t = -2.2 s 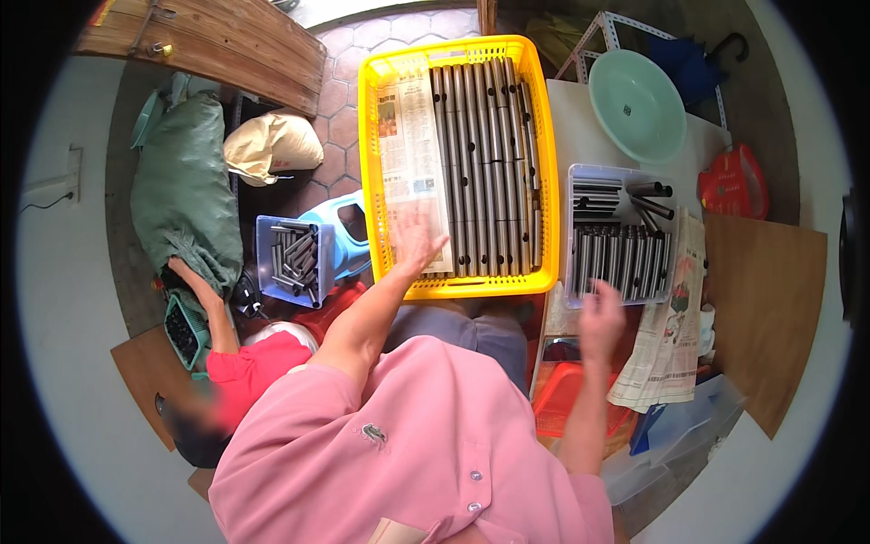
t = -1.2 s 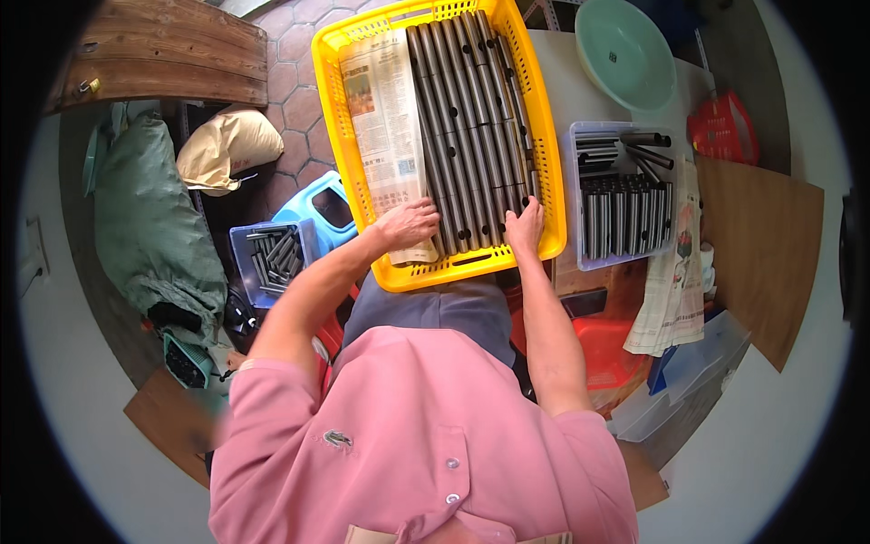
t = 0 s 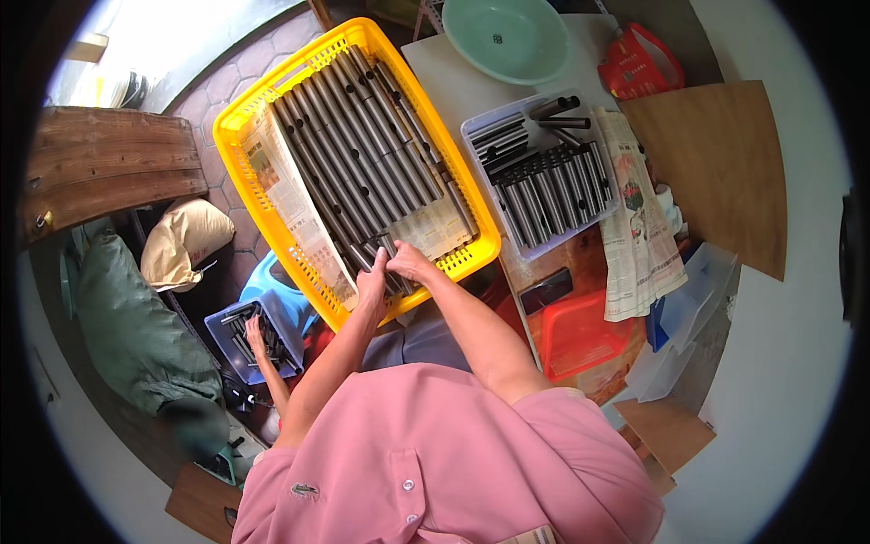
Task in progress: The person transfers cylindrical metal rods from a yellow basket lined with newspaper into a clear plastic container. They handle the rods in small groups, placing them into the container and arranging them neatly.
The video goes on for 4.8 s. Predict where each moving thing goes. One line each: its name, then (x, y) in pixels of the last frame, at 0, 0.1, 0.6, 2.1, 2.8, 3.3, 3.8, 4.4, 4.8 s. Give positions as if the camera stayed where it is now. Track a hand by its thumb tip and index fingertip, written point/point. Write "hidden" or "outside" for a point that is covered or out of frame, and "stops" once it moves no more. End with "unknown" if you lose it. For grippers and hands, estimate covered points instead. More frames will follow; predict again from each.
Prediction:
bunch of metal rods: (385, 264) (383, 265) (398, 253) (378, 270) (396, 271) (412, 278) (418, 247) (505, 138) (504, 141)
left hand: (381, 248)/(385, 259) (380, 249)/(387, 261) (393, 247)/(404, 245) (401, 273)/(401, 269) (418, 278)/(407, 262) (428, 288)/(418, 270) (435, 254)/(419, 237) (496, 141)/(504, 115) (486, 182)/(492, 148)
right hand: (382, 266)/(392, 251) (381, 265)/(383, 256) (403, 261)/(402, 236) (503, 150)/(491, 131) (468, 155)/(470, 136) (490, 135)/(489, 126) (506, 136)/(505, 122) (552, 180)/(553, 167) (511, 112)/(516, 113)

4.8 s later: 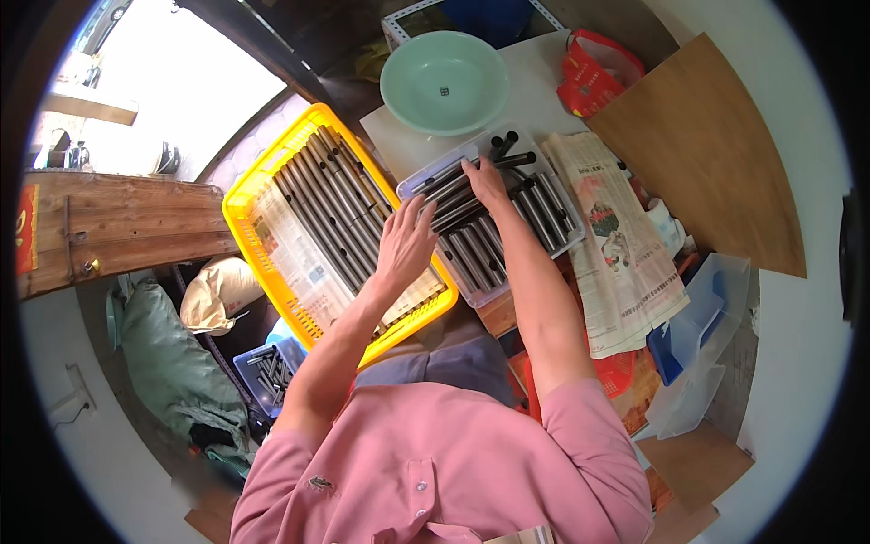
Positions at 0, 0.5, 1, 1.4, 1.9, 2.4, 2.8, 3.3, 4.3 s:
bunch of metal rods: (354, 251) (354, 251) (354, 251) (346, 252) (345, 250) (338, 266) (361, 268) (426, 216) (446, 205)
left hand: (431, 235)/(429, 202) (368, 306)/(374, 288) (352, 304)/(345, 302) (347, 253)/(330, 264) (348, 256)/(340, 266) (340, 265)/(352, 270) (370, 272)/(382, 271) (443, 215)/(454, 218) (478, 249)/(468, 227)
right hand: (463, 161)/(475, 159) (462, 163)/(470, 155) (394, 253)/(402, 233) (368, 259)/(390, 236) (359, 264)/(381, 246) (346, 284)/(360, 266) (375, 288)/(387, 269) (456, 235)/(442, 210) (472, 201)/(447, 179)

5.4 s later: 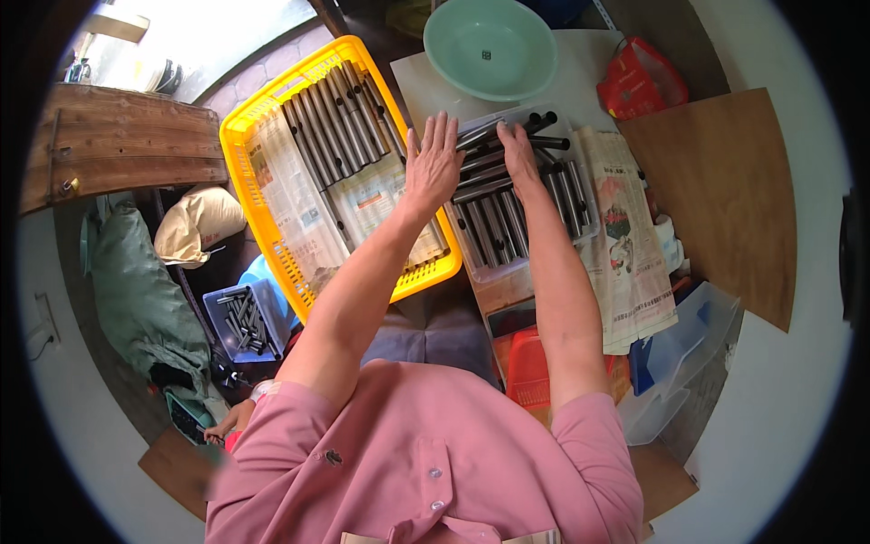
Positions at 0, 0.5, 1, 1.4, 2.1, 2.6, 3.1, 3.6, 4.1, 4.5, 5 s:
folded newspaper sheet: (296, 204) (296, 204) (296, 204) (285, 202) (257, 220) (262, 222) stops
bunch of metal rods: hidden hidden (373, 258) (376, 247) (327, 273) (353, 256) (492, 214) hidden hidden hidden hidden
left hand: (462, 153)/(453, 119) (405, 232)/(408, 199) (335, 272)/(347, 253) (333, 269)/(337, 264) (290, 290)/(283, 277) (290, 289)/(283, 281) (290, 286)/(283, 277) (295, 287)/(287, 281) (303, 290)/(296, 286) (301, 295)/(295, 291) (295, 296)/(292, 291)
right hand: (497, 123)/(503, 120) (503, 142)/(519, 125) (394, 254)/(391, 240) (383, 261)/(387, 253) (315, 291)/(333, 274) (342, 270)/(353, 243) (481, 225)/(499, 212) (518, 225)/(527, 214) (380, 260)/(382, 246) (328, 285)/(340, 270) (306, 293)/(317, 279)

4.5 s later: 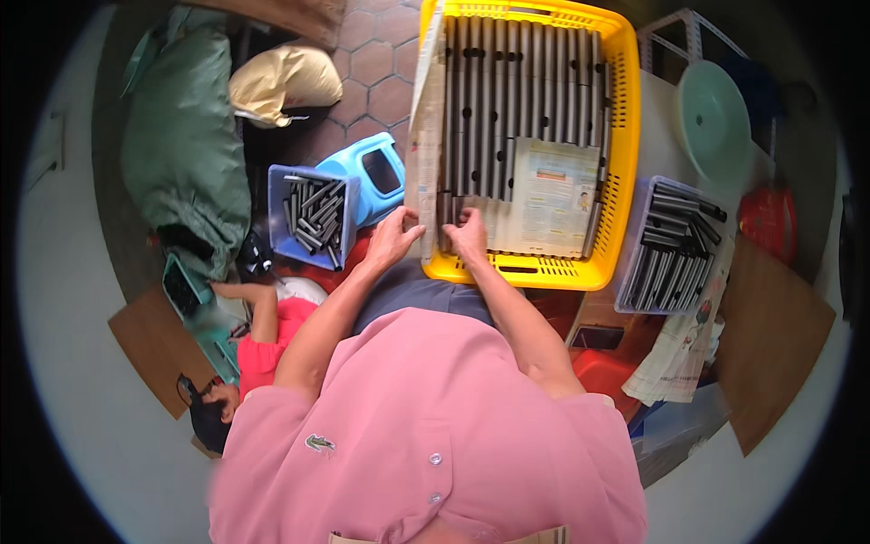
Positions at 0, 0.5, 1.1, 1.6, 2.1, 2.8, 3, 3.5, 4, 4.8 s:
bunch of metal rods: (454, 220) (447, 225) (683, 277) (652, 264) (675, 242) (666, 221) (666, 227) hidden hidden hidden
bunch of metal rods: (495, 169) (495, 169) (495, 169) (495, 169) (495, 169) (495, 169) (495, 169) (477, 157) (534, 178) (673, 222)
left hand: (421, 227)/(413, 217) (414, 225)/(408, 215) (410, 213)/(401, 203) (409, 211)/(401, 202) (412, 216)/(404, 208) (420, 218)/(409, 210) (421, 221)/(411, 213) (423, 227)/(414, 220) (419, 224)/(411, 217) (415, 215)/(405, 208)
right hand: (445, 224)/(461, 213) (430, 227)/(439, 214) (662, 279)/(676, 274) (637, 263)/(650, 257) (672, 248)/(674, 244) (659, 230)/(658, 213) (580, 208)/(577, 192) (471, 168)/(495, 159) (529, 190)/(541, 171) (656, 223)/(666, 199)

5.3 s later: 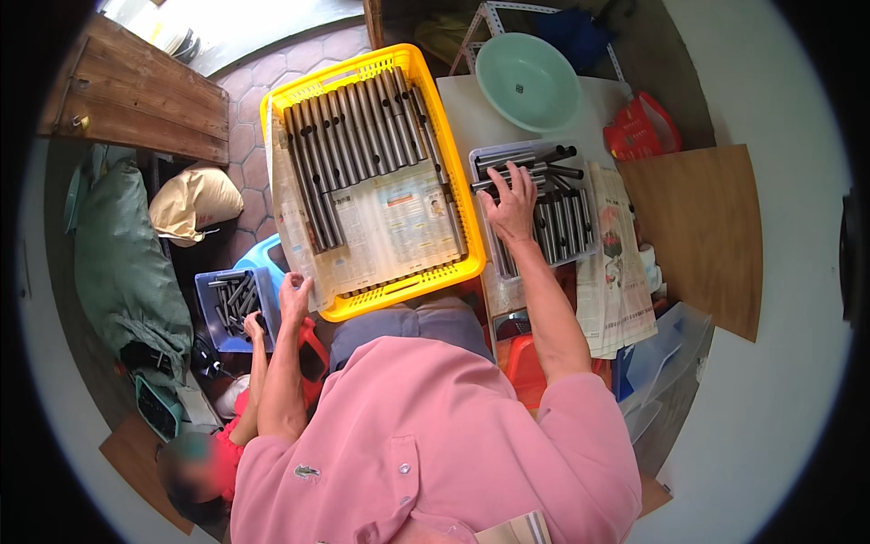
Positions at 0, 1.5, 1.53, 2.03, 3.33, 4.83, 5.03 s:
folded newspaper sheet: (290, 207) (292, 207) (291, 207) (290, 205) (288, 205) (323, 170) (323, 170)
bunch of metal rods: (325, 222) (325, 222) (324, 223) (320, 237) (553, 175) hidden hidden
bunch of metal rods: (362, 152) (362, 152) (362, 152) (362, 152) (362, 152) (364, 161) (366, 172)
left hand: (309, 279)/(301, 277) (318, 285)/(310, 283) (318, 285)/(310, 284) (314, 287)/(309, 286) (314, 283)/(306, 282) (370, 161)/(373, 177) (366, 177)/(371, 182)
right hand: (485, 193)/(497, 170) (324, 226)/(340, 217) (321, 227)/(338, 220) (311, 246)/(317, 238) (559, 188)/(562, 170) (368, 179)/(377, 170) (367, 189)/(380, 176)

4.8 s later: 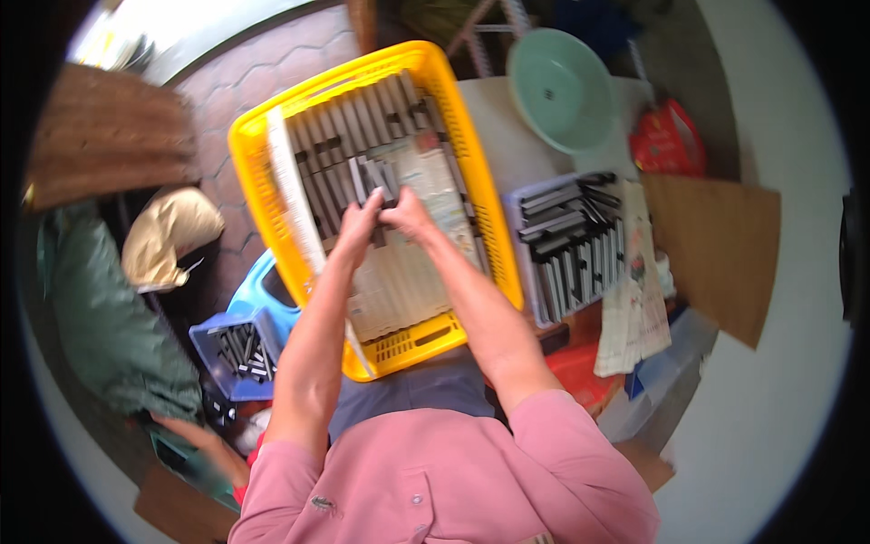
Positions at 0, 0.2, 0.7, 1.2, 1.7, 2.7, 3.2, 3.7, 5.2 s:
bunch of metal rods: (371, 190) (376, 208) (419, 265) (576, 318) (597, 336) (591, 192) stops
bunch of metal rods: hidden hidden hidden hidden (458, 285) (458, 285) (458, 285) (419, 264) (590, 335)
left hand: (379, 191)/(381, 205) (379, 216)/(382, 216) (423, 286)/(420, 282) (561, 239)/(586, 221) (569, 206)/(583, 206) (579, 183)/(580, 180) (539, 175)/(541, 160) (404, 258)/(378, 248) (562, 199)/(557, 197)
right hand: (378, 212)/(385, 196) (382, 229)/(392, 207) (443, 294)/(450, 268) (567, 345)/(567, 318) (589, 360)/(592, 341) (599, 215)/(600, 204) (629, 230)/(630, 217) (447, 285)/(456, 266) (578, 348)/(587, 326)

